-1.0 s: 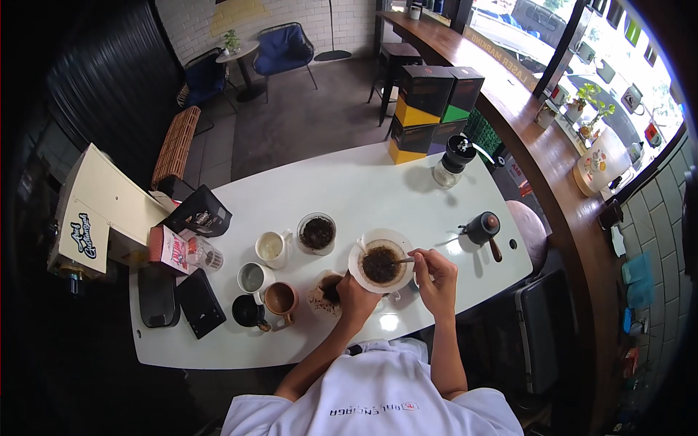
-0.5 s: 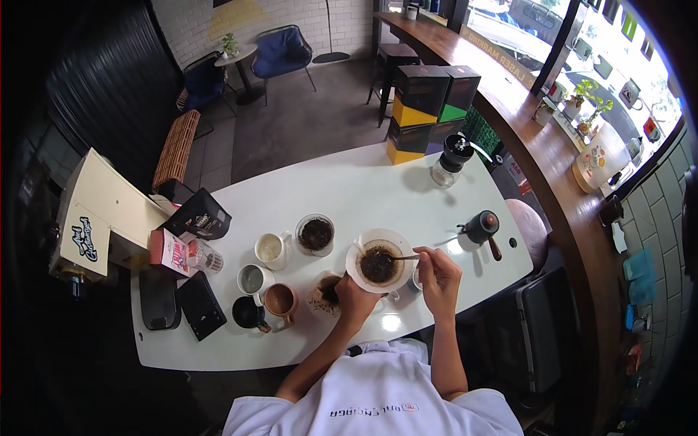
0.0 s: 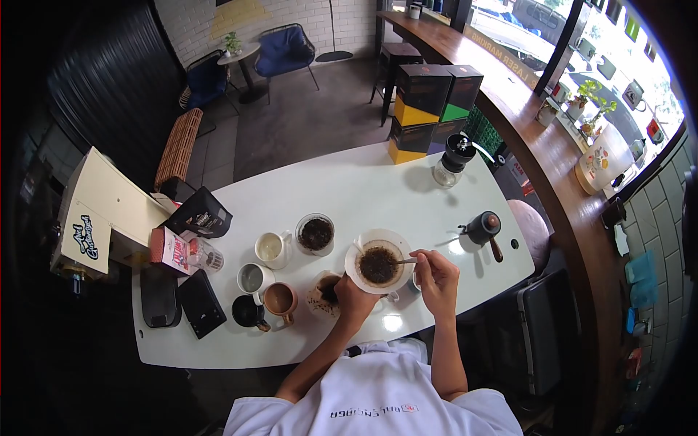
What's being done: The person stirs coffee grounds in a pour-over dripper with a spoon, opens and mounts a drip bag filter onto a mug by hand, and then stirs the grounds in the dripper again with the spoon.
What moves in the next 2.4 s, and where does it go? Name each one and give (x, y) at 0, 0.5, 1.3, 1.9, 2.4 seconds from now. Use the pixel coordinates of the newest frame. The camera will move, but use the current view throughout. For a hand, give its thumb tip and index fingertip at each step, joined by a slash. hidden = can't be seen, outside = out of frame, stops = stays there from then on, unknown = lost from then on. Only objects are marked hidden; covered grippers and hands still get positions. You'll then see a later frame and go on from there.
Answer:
right hand: (417, 256)/(410, 254) (418, 257)/(412, 256) (420, 256)/(412, 258) (429, 267)/(421, 265) (413, 273)/(405, 268)

